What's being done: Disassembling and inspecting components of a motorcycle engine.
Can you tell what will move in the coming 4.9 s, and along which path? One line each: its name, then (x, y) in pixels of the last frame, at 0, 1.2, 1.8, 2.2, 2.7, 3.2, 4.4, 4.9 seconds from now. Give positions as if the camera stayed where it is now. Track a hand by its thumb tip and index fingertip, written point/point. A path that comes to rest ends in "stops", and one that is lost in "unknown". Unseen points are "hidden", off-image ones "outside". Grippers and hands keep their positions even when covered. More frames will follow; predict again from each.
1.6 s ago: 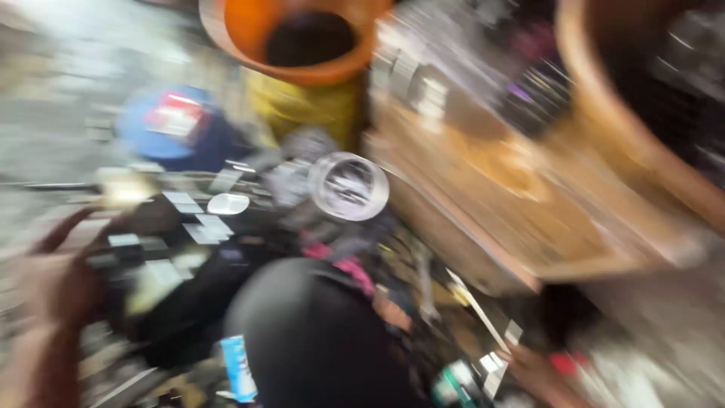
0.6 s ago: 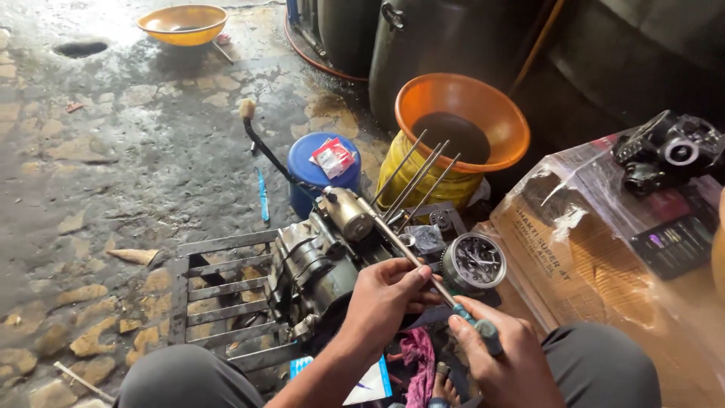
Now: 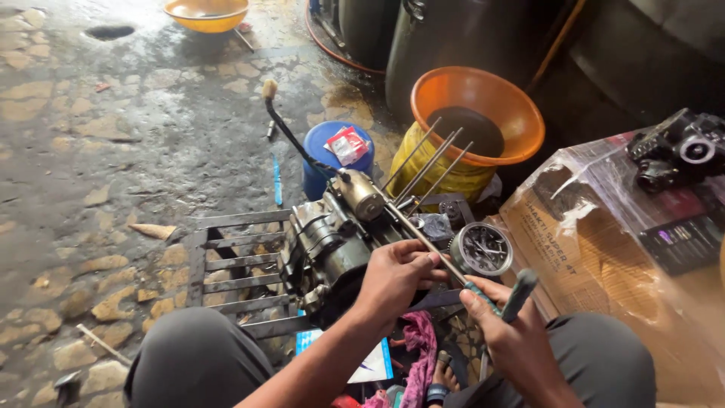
T-handle socket wrench with teal grip: (451, 270) (455, 278) (438, 264) (446, 263) (443, 263) (431, 260) (417, 267) (418, 274)
left hand: (435, 254)/(442, 254) (416, 212)/(427, 225) (416, 211)/(427, 223) (417, 205)/(426, 216) (414, 210)/(426, 218) (411, 211)/(427, 218) (397, 225)/(427, 247) (366, 216)/(390, 236)
right hand: (466, 299)/(466, 287) (501, 354)/(525, 315) (488, 318)/(486, 298) (501, 337)/(506, 302) (464, 329)/(470, 291) (432, 289)/(448, 261) (413, 355)/(401, 327) (484, 346)/(500, 295)

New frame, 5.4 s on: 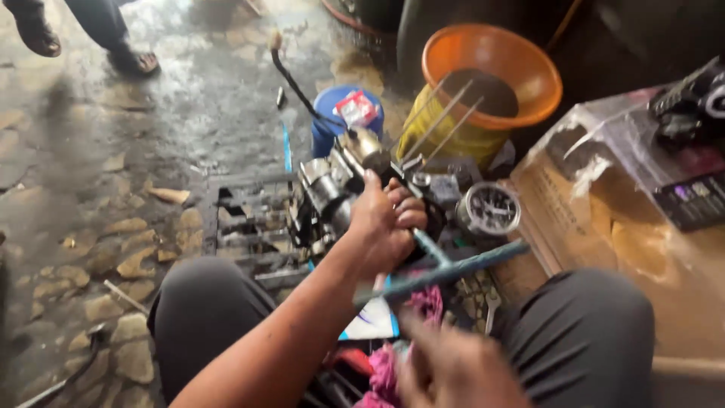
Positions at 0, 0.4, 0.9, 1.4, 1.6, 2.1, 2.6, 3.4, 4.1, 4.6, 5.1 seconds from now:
T-handle socket wrench with teal grip: (417, 233) (414, 239) (409, 248) (408, 250) (413, 252) (405, 235) (410, 234) (401, 214) (403, 224) (408, 216) (403, 223)
left hand: (366, 178)/(392, 188) (359, 181)/(389, 191) (369, 182)/(390, 196) (362, 178)/(384, 190) (362, 179)/(384, 189) (353, 169)/(376, 173) (357, 168)/(378, 168) (372, 162)/(374, 162) (372, 159)/(377, 159) (369, 164)/(378, 161) (368, 167)/(372, 165)
right hand: (466, 310)/(479, 258) (439, 324)/(429, 273) (476, 278)/(503, 245) (476, 257)/(476, 241) (477, 248)/(436, 243) (503, 236)/(432, 246) (482, 251)/(445, 248) (399, 266)/(407, 227) (464, 222)/(422, 231) (453, 221)/(446, 211) (459, 218)/(429, 234)

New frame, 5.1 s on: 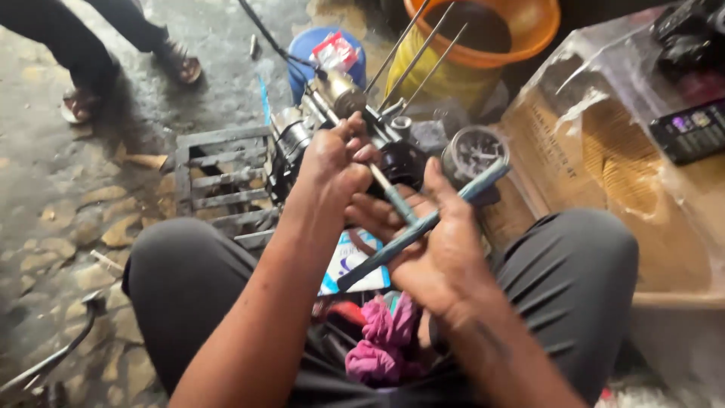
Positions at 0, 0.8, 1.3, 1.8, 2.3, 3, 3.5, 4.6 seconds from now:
T-handle socket wrench with teal grip: (384, 184) (382, 213) (386, 202) (372, 196) (385, 200) (370, 191) (376, 196) (375, 188)
left hand: (348, 127)/(352, 125) (264, 31)/(271, 36) (294, 54)/(291, 49) (297, 106)/(284, 69) (305, 109)/(302, 95) (308, 115)/(308, 103) (302, 101)/(299, 100) unknown
right hand: (438, 171)/(408, 190) (414, 207)/(399, 207) (453, 196)/(406, 210) (360, 251)/(378, 241) (443, 233)/(469, 188) (381, 245)/(375, 215) (405, 211)/(375, 209) (380, 224)/(384, 197)

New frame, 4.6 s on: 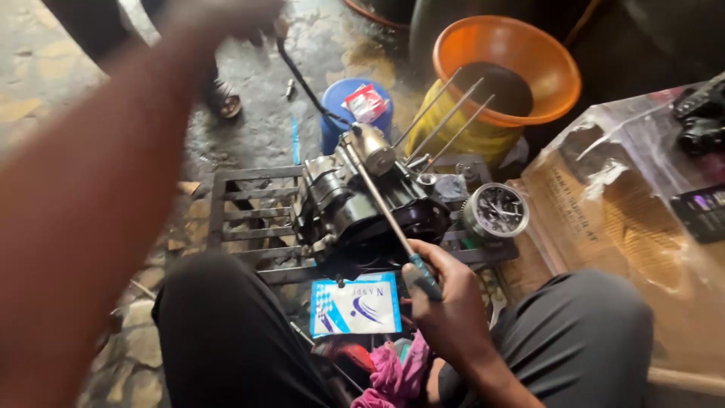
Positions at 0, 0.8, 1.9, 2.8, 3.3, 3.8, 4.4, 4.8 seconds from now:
T-handle socket wrench with teal grip: (401, 238) (405, 248) (401, 236) (402, 236) (400, 257) (400, 233) (398, 229) (378, 215)
right hand: (404, 275)/(409, 247) (419, 283)/(421, 257) (419, 277)/(422, 243) (409, 275)/(406, 257) (416, 283)/(408, 265) (446, 281)/(422, 240) (403, 262)/(417, 254) (396, 271)/(417, 260)

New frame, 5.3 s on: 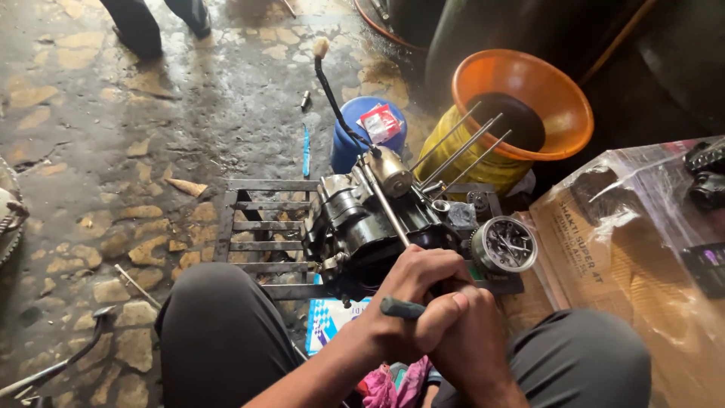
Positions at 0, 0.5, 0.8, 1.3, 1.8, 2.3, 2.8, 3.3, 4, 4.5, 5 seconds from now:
T-handle socket wrench with teal grip: (402, 237) (406, 237) (407, 238) (409, 241) (404, 243) (414, 240) (473, 248) (476, 239) (481, 225) (469, 248) (471, 241)
left hand: (456, 309)/(457, 289) (473, 303)/(457, 293) (471, 302)/(459, 294) (476, 301)/(462, 297) (490, 301)/(451, 295) (519, 358)/(481, 298) (461, 213)/(453, 228) (456, 197)/(454, 218) (450, 190)/(455, 205) (450, 202)/(464, 217) (510, 336)/(506, 273)
right hand: (419, 308)/(434, 311) (416, 308)/(430, 317) (413, 307)/(425, 312) (410, 309)/(421, 305) (419, 310)/(440, 294) (459, 321)/(458, 308) (488, 277)/(487, 277) (514, 281)/(508, 261) (510, 269)/(520, 262) (485, 286)/(485, 261) (474, 296)/(484, 276)

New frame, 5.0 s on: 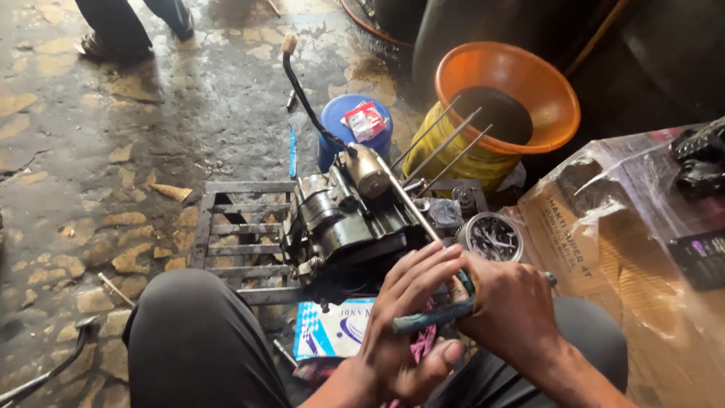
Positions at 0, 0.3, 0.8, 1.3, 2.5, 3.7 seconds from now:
T-handle socket wrench with teal grip: (432, 232) (423, 227) (413, 229) (432, 230) (422, 226) (415, 237)
left hand: (460, 331)/(458, 266) (462, 293)/(485, 264) (459, 286)/(475, 264) (482, 300)/(493, 270) (472, 300)/(486, 276) (480, 362)/(498, 320)
right hand: (443, 288)/(453, 267) (448, 284)/(466, 282) (442, 287)/(460, 270) (451, 294)/(458, 277) (434, 287)/(455, 276) (435, 306)/(446, 295)

